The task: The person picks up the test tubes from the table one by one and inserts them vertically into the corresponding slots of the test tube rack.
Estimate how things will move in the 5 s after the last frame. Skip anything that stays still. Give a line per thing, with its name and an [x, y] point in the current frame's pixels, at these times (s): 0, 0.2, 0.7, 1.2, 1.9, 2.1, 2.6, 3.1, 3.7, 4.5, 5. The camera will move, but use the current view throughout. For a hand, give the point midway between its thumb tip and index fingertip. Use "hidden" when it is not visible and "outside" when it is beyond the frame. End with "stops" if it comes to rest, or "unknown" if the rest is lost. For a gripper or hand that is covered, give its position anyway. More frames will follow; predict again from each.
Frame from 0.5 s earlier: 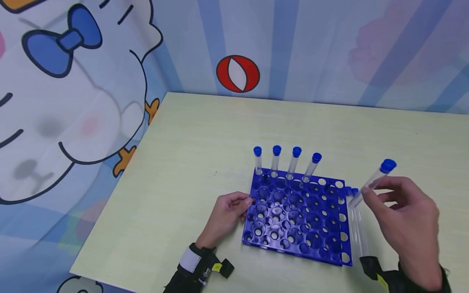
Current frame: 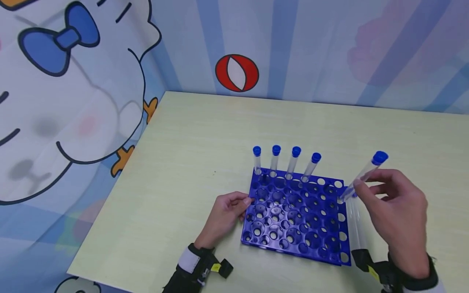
clear test tube with blue cap: [361, 178] [359, 176] [354, 170] [349, 166] [339, 162] [338, 163] [335, 165] [333, 168] [328, 173] stops
right hand: [351, 175] [349, 173] [344, 168] [339, 164] [331, 162] [330, 163] [327, 164] [325, 167] [322, 172] stops

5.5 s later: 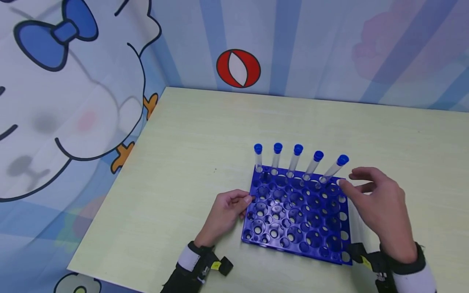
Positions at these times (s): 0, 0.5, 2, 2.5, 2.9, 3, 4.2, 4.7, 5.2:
clear test tube with blue cap: hidden [362, 224] [362, 224] [362, 224] [362, 224] [363, 225] [372, 223] [375, 216] [380, 209]
right hand: [338, 173] [357, 193] [355, 212] [352, 212] [352, 214] [352, 214] [359, 210] [362, 204] [366, 196]

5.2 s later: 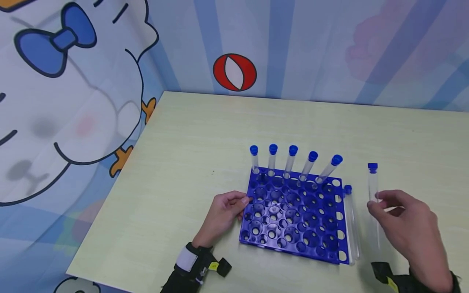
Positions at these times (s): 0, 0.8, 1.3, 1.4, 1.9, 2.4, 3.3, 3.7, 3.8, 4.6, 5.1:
clear test tube with blue cap: [375, 208] [379, 186] [373, 179] [372, 177] [363, 173] [358, 169] [352, 171] [348, 173] [347, 174] stops
right hand: [362, 195] [368, 182] [361, 177] [359, 175] [351, 171] [347, 168] [342, 171] [338, 172] [337, 173] [333, 175] [333, 177]

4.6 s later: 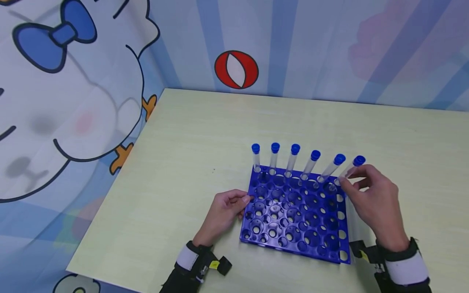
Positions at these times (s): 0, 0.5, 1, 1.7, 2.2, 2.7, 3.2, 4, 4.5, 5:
clear test tube with blue cap: [355, 222] [355, 222] [355, 222] [355, 222] [357, 224] [359, 225] [360, 226] [379, 208] [386, 199] [371, 193]
right hand: [336, 174] [335, 176] [349, 188] [349, 212] [348, 215] [348, 217] [348, 217] [368, 203] [371, 196] [356, 190]

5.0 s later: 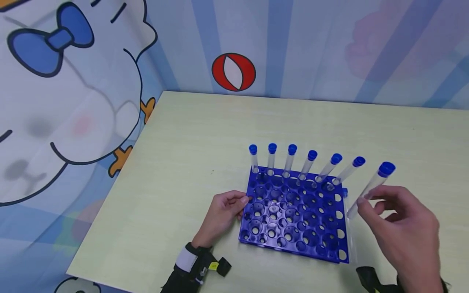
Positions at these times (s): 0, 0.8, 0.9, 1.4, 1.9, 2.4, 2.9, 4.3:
clear test tube with blue cap: [366, 193] [326, 184] [321, 183] [296, 184] [279, 177] [266, 172] [258, 171] [254, 177]
right hand: [353, 190] [316, 184] [311, 184] [290, 184] [274, 178] [262, 174] [254, 170] [250, 174]

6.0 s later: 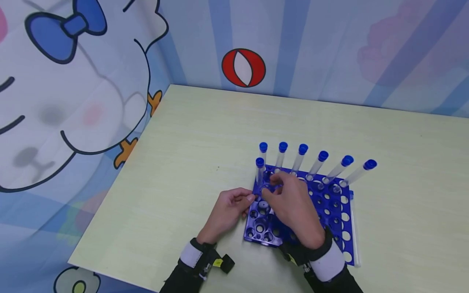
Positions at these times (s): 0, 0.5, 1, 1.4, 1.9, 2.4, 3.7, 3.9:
right hand: [263, 181] [290, 196] [323, 203] [345, 208] [350, 219] stops

